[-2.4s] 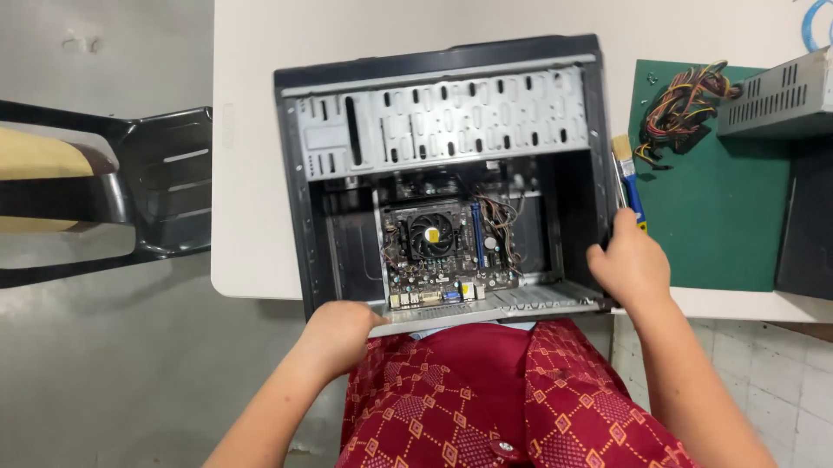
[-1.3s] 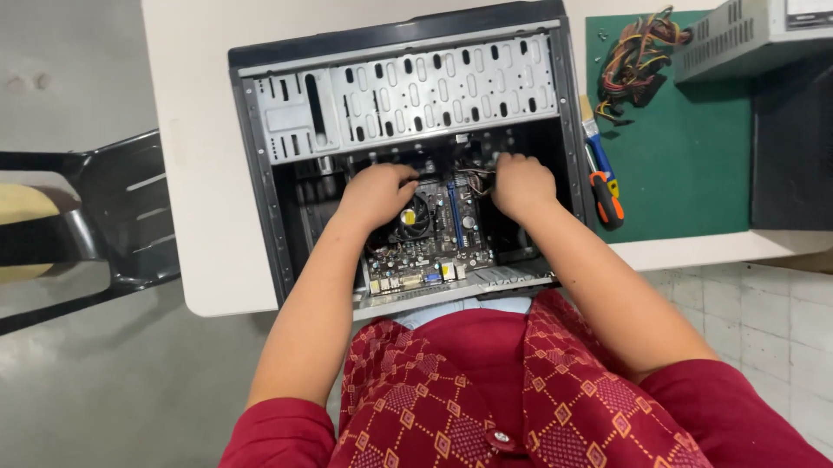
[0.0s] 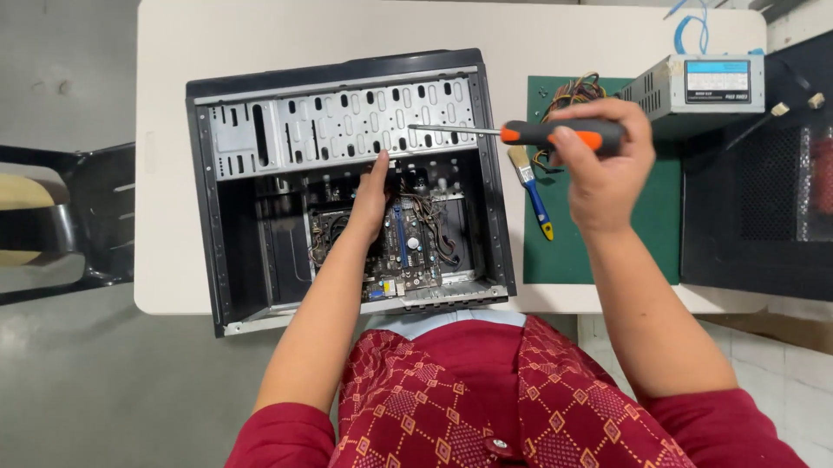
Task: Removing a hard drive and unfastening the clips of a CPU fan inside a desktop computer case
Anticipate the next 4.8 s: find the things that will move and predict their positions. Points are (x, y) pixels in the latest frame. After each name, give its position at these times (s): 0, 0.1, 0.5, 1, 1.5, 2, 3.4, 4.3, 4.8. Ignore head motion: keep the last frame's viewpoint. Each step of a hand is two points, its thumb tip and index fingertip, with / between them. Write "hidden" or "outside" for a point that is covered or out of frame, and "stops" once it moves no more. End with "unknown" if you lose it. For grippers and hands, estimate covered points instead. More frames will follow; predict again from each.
black and orange screwdriver: (534, 134) (508, 132) (479, 126) (474, 110) (414, 99) (401, 104) (396, 87) (394, 99) (386, 99)
left hand: (385, 153)/(370, 164) (387, 153)/(376, 167) (385, 155)/(372, 169) (385, 153)/(376, 168) (385, 154)/(387, 159) (386, 153)/(388, 166) (398, 162)/(382, 160) stops
right hand: (559, 129)/(577, 118) (527, 119)/(540, 111) (492, 110)/(506, 102) (480, 94)/(493, 83) (420, 104)/(422, 78) (371, 68)/(420, 40) (374, 92)/(373, 48) (382, 89)/(378, 35) (434, 99)/(371, 68)

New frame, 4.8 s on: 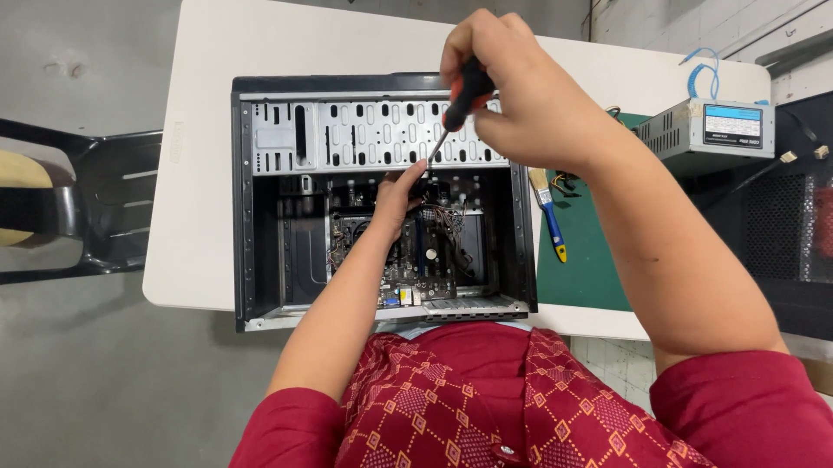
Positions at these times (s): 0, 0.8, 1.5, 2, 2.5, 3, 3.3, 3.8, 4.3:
black and orange screwdriver: (458, 109) (459, 109) (464, 109) (463, 101) (471, 99) (486, 92) (484, 105) (472, 112) (471, 113)
left hand: (424, 163)/(417, 166) (424, 162)/(417, 169) (424, 163)/(414, 172) (425, 162)/(418, 169) (424, 162)/(400, 175) (424, 162)/(403, 172) (424, 161)/(410, 168) (428, 164)/(419, 167) (426, 164)/(418, 169)
right hand: (510, 113)/(457, 79) (473, 110)/(459, 66) (477, 115)/(466, 41) (476, 103)/(473, 48) (463, 79)/(485, 34) (488, 68)/(515, 28) (485, 79)/(504, 43) (475, 86)/(491, 54) (476, 90)/(491, 60)

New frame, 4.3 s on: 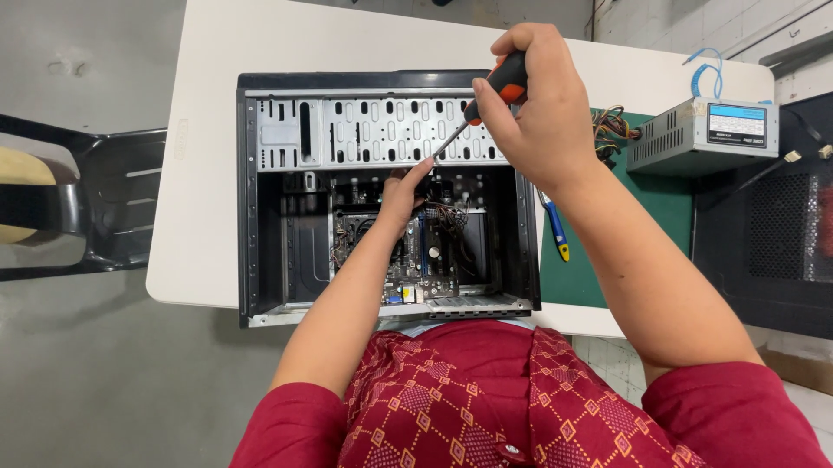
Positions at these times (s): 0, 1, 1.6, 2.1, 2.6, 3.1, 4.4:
black and orange screwdriver: (478, 108) (476, 110) (478, 98) (481, 112) (477, 113) (509, 92) hidden
left hand: (430, 162)/(422, 166) (431, 161)/(423, 166) (430, 161)/(419, 168) (436, 165)/(418, 161) (436, 166)/(415, 162) (436, 164)/(402, 168) (442, 202)/(424, 186)
right hand: (482, 85)/(498, 55) (483, 84)/(498, 55) (456, 105)/(491, 58) (471, 109)/(488, 56) (480, 110)/(481, 79) (518, 74)/(537, 39) (550, 147)/(559, 149)

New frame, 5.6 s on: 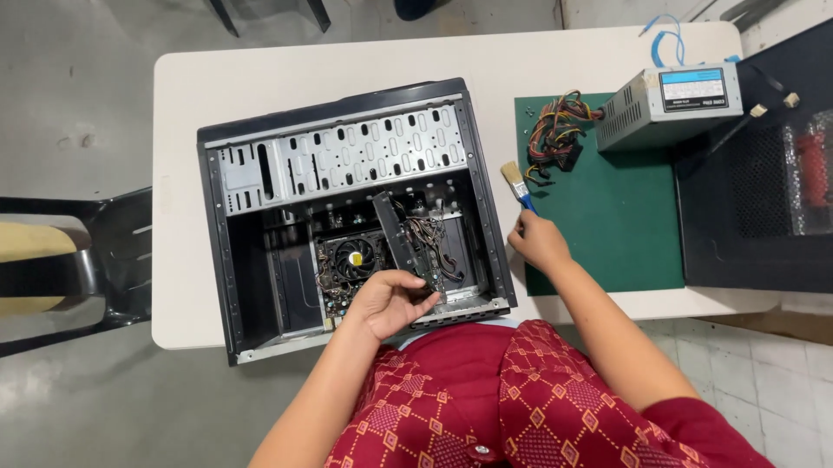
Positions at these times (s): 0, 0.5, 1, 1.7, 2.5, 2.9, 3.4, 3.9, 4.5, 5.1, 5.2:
silver and black hard drive: (402, 247) (390, 258) (402, 269) (580, 260) (566, 203) (550, 206) (562, 141) (567, 127) (565, 131) (569, 125) (571, 124)
multicolored power supply cable bundle: (556, 135) (556, 135) (556, 135) (556, 135) (556, 135) (554, 120) (584, 147) (595, 138) (586, 144) (570, 148) (571, 147)
left hand: (421, 286)/(415, 278) (416, 329)/(415, 281) (418, 360)/(432, 275) (552, 343)/(534, 221) (548, 218)/(527, 221) (540, 223)/(515, 227) (556, 159)/(517, 160) (557, 141)/(534, 141) (544, 176)/(536, 149) (548, 175)/(537, 139) (548, 175)/(538, 137)
right hand: (509, 231)/(520, 232) (503, 207)/(501, 210) (511, 186)/(502, 180) (592, 286)/(566, 296) (584, 170)/(582, 167) (542, 148)/(526, 141) (601, 158)/(583, 148) (617, 131)/(612, 126) (605, 137)/(602, 134) (587, 144)/(576, 141) (591, 142)/(574, 131)

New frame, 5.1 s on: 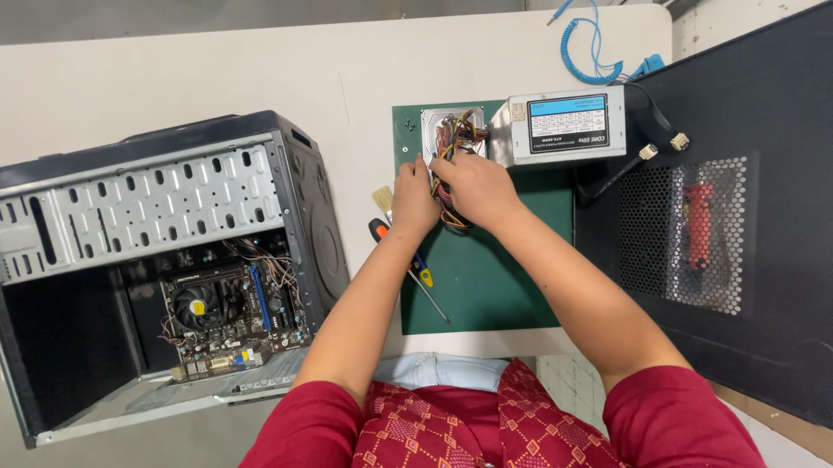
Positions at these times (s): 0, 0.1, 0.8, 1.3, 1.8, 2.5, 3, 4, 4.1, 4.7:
left hand: (429, 201)/(418, 157) (428, 202)/(418, 156) (434, 212)/(407, 170) (445, 223)/(418, 182) (429, 233)/(422, 196) (433, 232)/(425, 200) (426, 232)/(421, 200) (423, 233)/(421, 201) (421, 234)/(420, 201) (429, 217)/(417, 195)
right hand: (453, 179)/(441, 174) (455, 178)/(436, 164) (476, 155)/(464, 154) (416, 144)/(406, 143) (394, 129)/(387, 125) (426, 147)/(433, 138) (502, 193)/(511, 184) (493, 190)/(495, 183) stops

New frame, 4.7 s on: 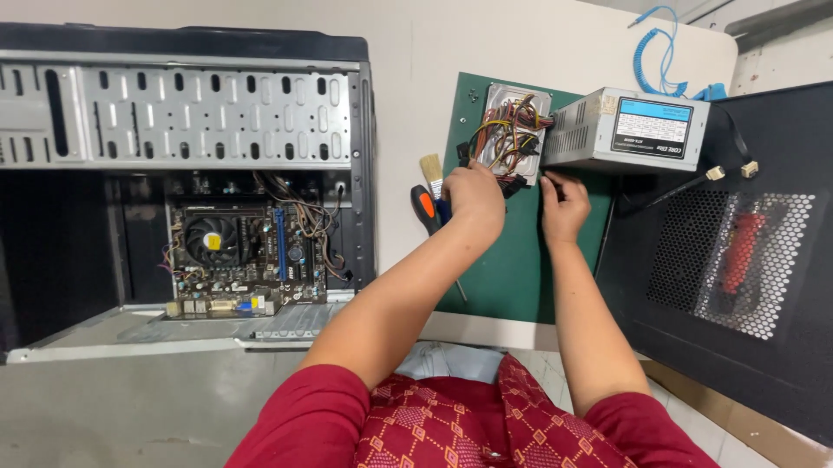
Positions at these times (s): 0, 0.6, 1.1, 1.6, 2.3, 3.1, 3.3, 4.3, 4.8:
left hand: (480, 193)/(471, 169) (287, 256)/(302, 256) (173, 196)/(170, 199) (176, 199)/(177, 201) (149, 193)/(162, 201) (183, 205)/(159, 187) (182, 204)/(156, 184) (175, 201)/(168, 199) (187, 193)/(173, 185)
right hand: (544, 178)/(548, 172) (505, 226)/(520, 222) (239, 212)/(231, 190) (270, 200)/(284, 192) (264, 199)/(276, 188) (276, 194)/(285, 188) (282, 193)/(288, 187) (308, 198)/(308, 192) (263, 204)/(266, 184)

